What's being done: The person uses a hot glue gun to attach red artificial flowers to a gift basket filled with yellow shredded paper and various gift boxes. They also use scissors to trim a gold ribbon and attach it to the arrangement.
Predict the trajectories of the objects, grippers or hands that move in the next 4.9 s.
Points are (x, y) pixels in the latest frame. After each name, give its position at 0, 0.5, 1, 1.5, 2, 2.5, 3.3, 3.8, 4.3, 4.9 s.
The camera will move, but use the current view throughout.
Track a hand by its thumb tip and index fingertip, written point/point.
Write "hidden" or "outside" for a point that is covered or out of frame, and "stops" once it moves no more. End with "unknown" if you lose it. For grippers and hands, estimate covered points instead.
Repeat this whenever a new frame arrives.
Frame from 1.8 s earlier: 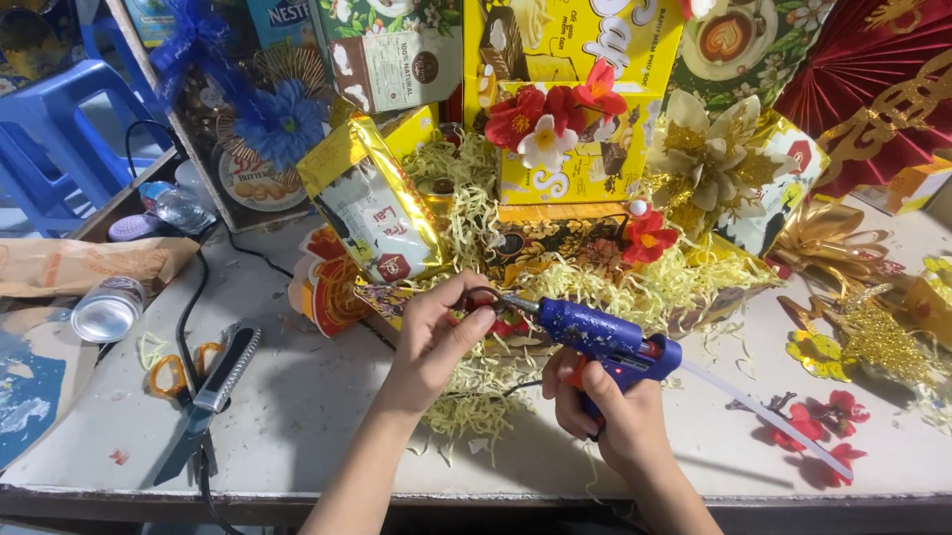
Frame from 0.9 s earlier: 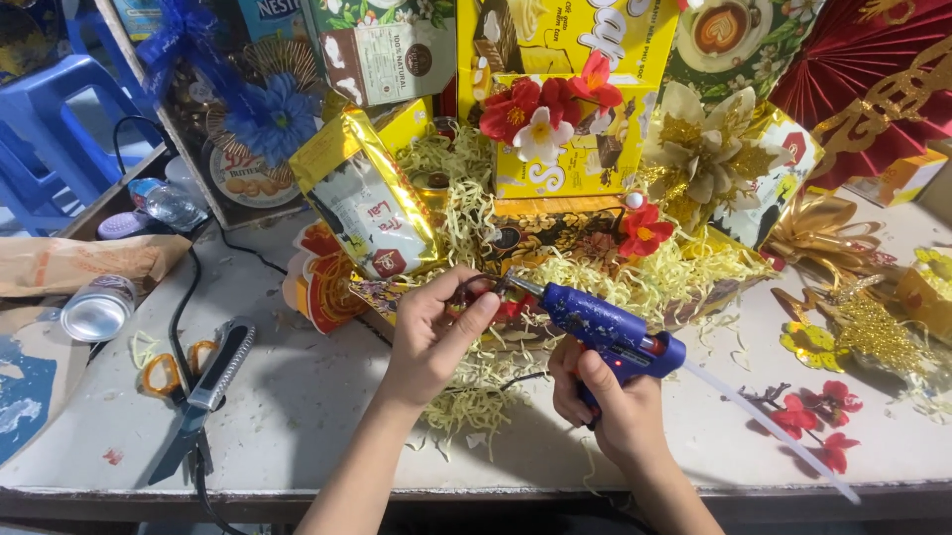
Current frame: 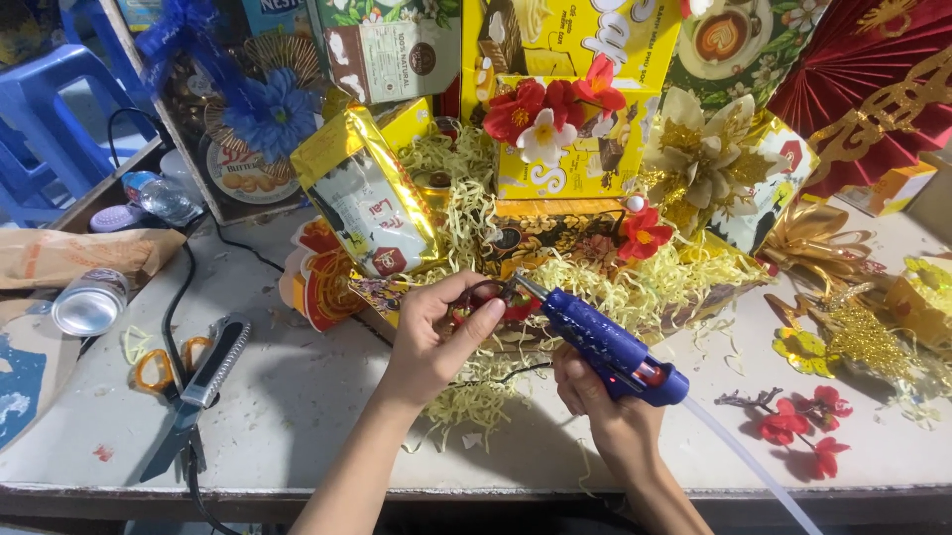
blue hot glue gun: (610, 348) (606, 351) (593, 343) (605, 348) (591, 335) (616, 323) (652, 310) (654, 317) (649, 322) (644, 326)
red artificial flower sprig: (501, 302) (489, 297) (490, 297) (487, 285) (482, 292) (488, 289) (552, 321) (557, 330) (552, 334) (543, 339)
left hand: (501, 308)/(499, 325) (489, 305)/(487, 314) (494, 301)/(494, 307) (484, 293)/(484, 300) (488, 299)/(485, 314) (483, 299)/(490, 303) (536, 339)/(544, 326) (537, 330)/(531, 330) (536, 324)/(537, 324) (535, 328)/(531, 329)
right hand: (567, 356)/(564, 379) (563, 359)/(569, 390) (560, 363)/(557, 363) (572, 377)/(562, 371) (568, 355)/(546, 379) (593, 345)/(571, 356) (570, 332)/(590, 326) (580, 340)/(598, 339) (575, 348)/(593, 345) (574, 349)/(589, 348)

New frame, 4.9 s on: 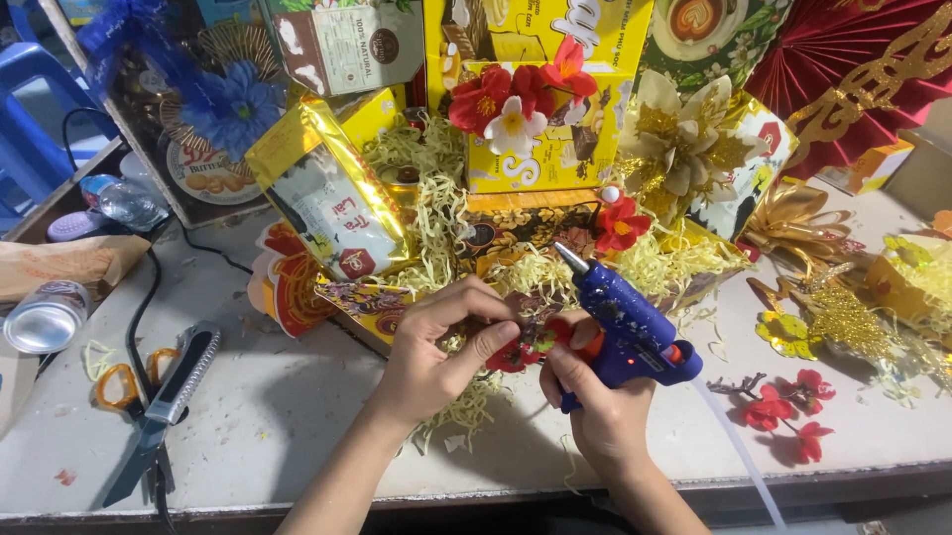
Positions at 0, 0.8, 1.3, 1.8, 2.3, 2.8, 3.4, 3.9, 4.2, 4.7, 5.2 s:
blue hot glue gun: (629, 321) (629, 319) (627, 318) (627, 321) (706, 323) (656, 332) (622, 346) (603, 351) (596, 350) (610, 343) (610, 349)
red artificial flower sprig: (525, 340) (529, 342) (529, 349) (525, 352) (546, 310) (550, 334) (501, 254) (489, 258) (483, 258) (488, 255) (494, 260)
left hand: (515, 330)/(511, 331) (519, 332)/(524, 325) (514, 331)/(517, 330) (509, 331)/(511, 322) (536, 293)/(540, 282) (551, 313)/(539, 259) (504, 277)/(506, 244) (510, 278)/(500, 259) (512, 280)/(499, 264) (511, 278)/(496, 267) (512, 292)/(496, 266)
right hand: (558, 348)/(573, 347) (555, 347)/(575, 343) (552, 343)/(573, 346) (553, 344)/(568, 337) (636, 322)/(615, 327) (576, 334)/(600, 331) (597, 356)/(560, 357) (569, 359)/(564, 376) (559, 355)/(558, 380) (574, 347)/(561, 368) (570, 351)/(562, 370)

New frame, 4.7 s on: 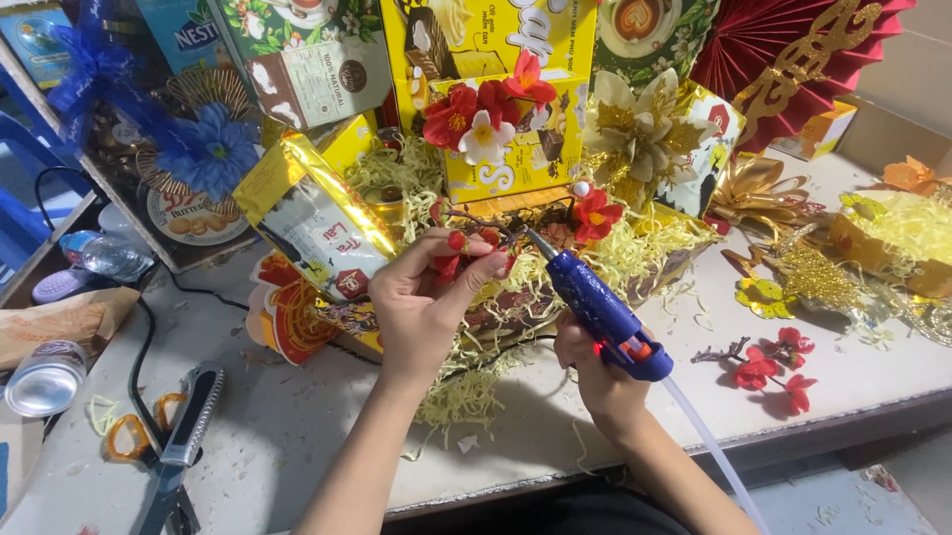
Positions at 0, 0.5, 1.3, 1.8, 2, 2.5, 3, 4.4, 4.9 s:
blue hot glue gun: (601, 314) (602, 319) (598, 319) (592, 321) (600, 316) (583, 326) (598, 317) (590, 330) (585, 334)
red artificial flower sprig: (476, 244) (482, 248) (486, 249) (483, 246) (482, 246) (480, 246) (482, 247) (468, 263) (467, 262)
left hand: (500, 263)/(485, 254) (503, 276)/(484, 254) (503, 276)/(491, 253) (500, 271)/(491, 250) (491, 266)/(486, 248) (501, 269)/(491, 249) (499, 271)/(488, 250) (456, 246)/(479, 249) (459, 244)/(481, 251)
right hand: (568, 322)/(559, 345) (565, 325)/(559, 346) (564, 326)/(564, 351) (559, 328)/(559, 351) (567, 321)/(564, 346) (545, 334)/(556, 344) (560, 325)/(559, 350) (560, 340)/(564, 378) (549, 342)/(554, 363)

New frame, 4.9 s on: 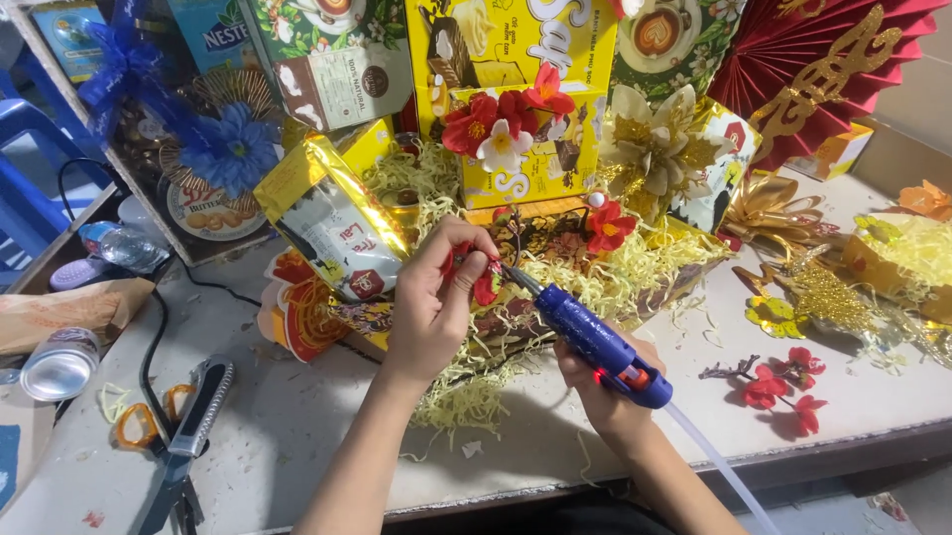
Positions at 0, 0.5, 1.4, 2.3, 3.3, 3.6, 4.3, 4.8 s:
blue hot glue gun: (597, 343) (593, 340) (606, 333) (601, 333) (608, 327) (597, 333) (601, 329) (617, 321)
red artificial flower sprig: (483, 267) (486, 270) (497, 247) stops
left hand: (476, 249)/(498, 258) (484, 250)/(503, 261) (511, 267)/(505, 253) stops
right hand: (560, 349)/(564, 371) (559, 347)/(562, 363) (574, 340)/(572, 362) (571, 339)/(571, 359) (576, 329)/(573, 355) (561, 336)/(570, 356) (570, 331)/(571, 356) (582, 322)/(573, 349)

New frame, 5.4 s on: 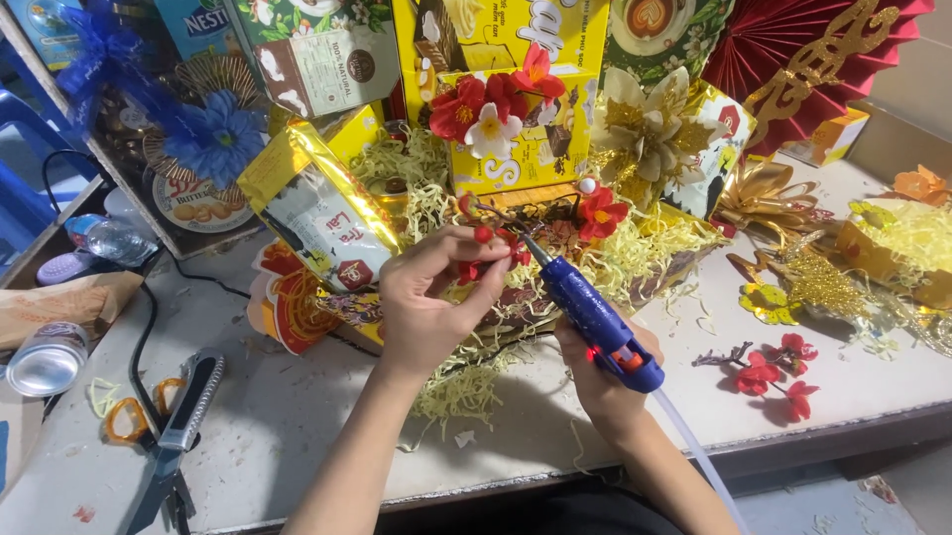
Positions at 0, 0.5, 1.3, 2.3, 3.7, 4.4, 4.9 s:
blue hot glue gun: (595, 321) (592, 322) (627, 357) (294, 395) (322, 390) stops
red artificial flower sprig: (492, 242) (490, 242) (252, 334) (135, 533) (636, 323) outside outside
left hand: (506, 264)/(506, 252) (508, 264)/(506, 250) (269, 346)/(228, 329) outside (641, 348)/(636, 324) (798, 76)/outside outside
right hand: (563, 318)/(566, 340) (558, 323)/(564, 337) (580, 373)/(590, 332) (334, 388)/(298, 360) (662, 300)/(610, 280) outside outside

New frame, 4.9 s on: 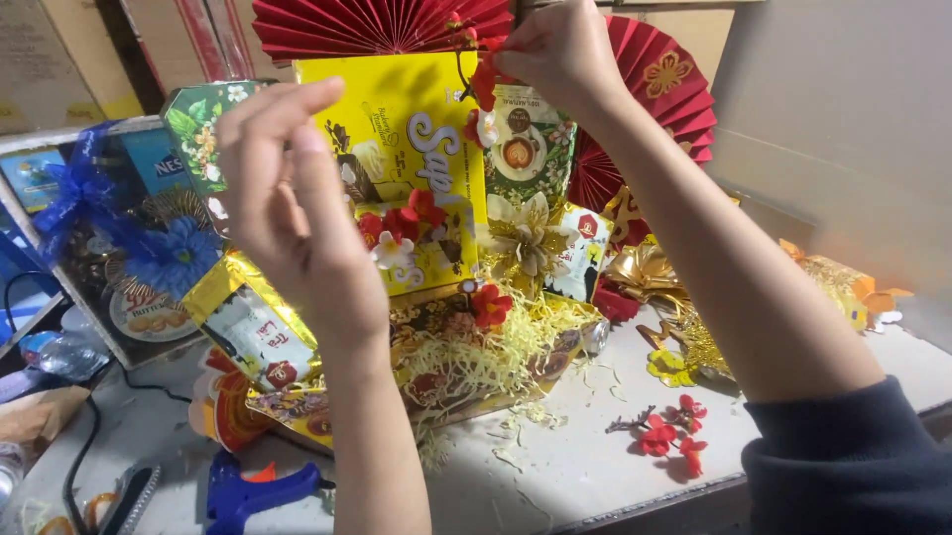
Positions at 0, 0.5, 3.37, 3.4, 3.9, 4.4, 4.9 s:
red artificial flower sprig: (482, 71) (487, 43) (451, 87) stops
left hand: (308, 135)/(335, 103) (320, 125)/(343, 112) (384, 146)/(389, 140) (383, 146)/(389, 140) (373, 144)/(379, 136) (350, 141)/(355, 130) (345, 148)/(325, 127)
right hand: (492, 54)/(500, 51) (503, 34)/(512, 22) (460, 78)/(481, 55) (460, 78)/(481, 55) (471, 116)/(482, 87) (462, 116)/(461, 123) (458, 118)/(465, 106)

